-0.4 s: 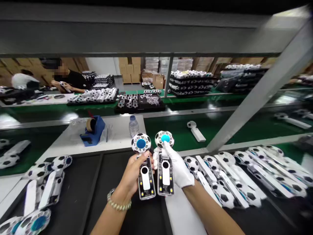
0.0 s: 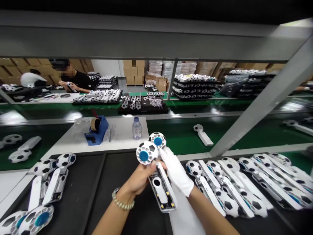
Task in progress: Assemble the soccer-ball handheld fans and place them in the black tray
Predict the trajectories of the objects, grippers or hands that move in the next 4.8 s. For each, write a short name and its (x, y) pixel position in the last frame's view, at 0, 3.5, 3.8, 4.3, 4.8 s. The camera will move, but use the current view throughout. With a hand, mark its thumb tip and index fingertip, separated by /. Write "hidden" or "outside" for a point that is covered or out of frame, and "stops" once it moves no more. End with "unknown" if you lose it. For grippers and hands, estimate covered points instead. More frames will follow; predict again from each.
soccer-ball handheld fan: (156, 176) (170, 135) stops
soccer-ball handheld fan: (160, 153) (187, 137) stops
soccer-ball handheld fan: hidden (71, 192) (78, 185) (69, 180) (94, 183)
left hand: (155, 161)/(164, 168) (134, 158)/(128, 148) (99, 180)/(86, 167) (80, 176)/(72, 177) (108, 174)/(102, 178)

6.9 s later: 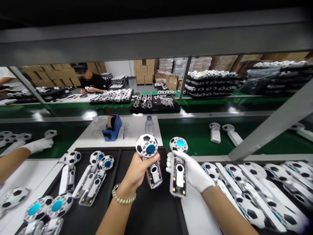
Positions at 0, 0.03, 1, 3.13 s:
soccer-ball handheld fan: (151, 162) (148, 161) (116, 159) (174, 142)
soccer-ball handheld fan: (179, 167) (178, 164) (266, 136) (266, 136)
left hand: (158, 154)/(158, 153) (155, 152)/(155, 152) (121, 142)/(121, 144) (108, 173)/(105, 165)
right hand: (174, 152)/(169, 155) (174, 151)/(169, 154) (141, 184)/(136, 164) (162, 144)/(161, 138)

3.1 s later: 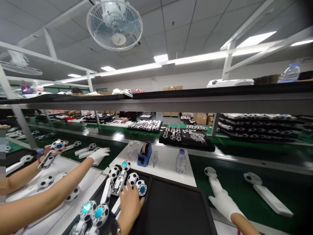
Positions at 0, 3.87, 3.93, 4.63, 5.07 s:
soccer-ball handheld fan: (214, 182) (292, 198) stops
soccer-ball handheld fan: (128, 191) (208, 177) (208, 176) (268, 185) (268, 185)
soccer-ball handheld fan: (138, 193) (242, 190) stops
soccer-ball handheld fan: hidden (135, 199) (135, 199) (135, 203) (131, 184)
left hand: (144, 198)/(140, 188) (205, 203)/(200, 196) (208, 207)/(202, 199) (136, 207)/(133, 192) (135, 186)/(126, 185)
right hand: (201, 181)/(199, 174) (206, 186)/(206, 186) (207, 190)/(209, 190) (216, 202)/(209, 194) (219, 207)/(209, 200)

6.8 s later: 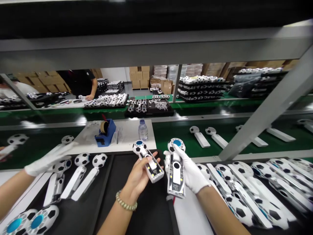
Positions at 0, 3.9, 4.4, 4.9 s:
soccer-ball handheld fan: (149, 162) (206, 134) stops
soccer-ball handheld fan: (176, 168) (230, 133) stops
soccer-ball handheld fan: hidden (87, 210) (113, 187) (146, 158)
left hand: (151, 156)/(151, 153) (80, 218)/(77, 215) unknown

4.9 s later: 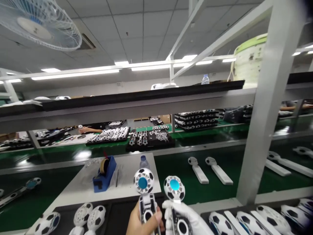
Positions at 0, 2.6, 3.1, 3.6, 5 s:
soccer-ball handheld fan: (147, 202) (141, 221) (156, 199) (166, 177) (197, 175)
soccer-ball handheld fan: (178, 208) (223, 171) stops
soccer-ball handheld fan: hidden outside outside outside (97, 230)
soccer-ball handheld fan: hidden outside outside outside (93, 215)
left hand: (162, 207)/(160, 202) (149, 210)/(153, 201) (133, 197)/(138, 182) (137, 201)/(157, 207) (103, 223)/outside

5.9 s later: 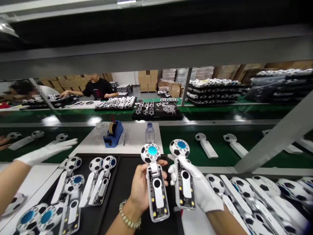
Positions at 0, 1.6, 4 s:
soccer-ball handheld fan: (155, 183) (120, 172) hidden
soccer-ball handheld fan: (183, 175) hidden (210, 151)
left hand: (148, 161)/(164, 162) (130, 153)/(134, 153) (109, 182)/(101, 176)

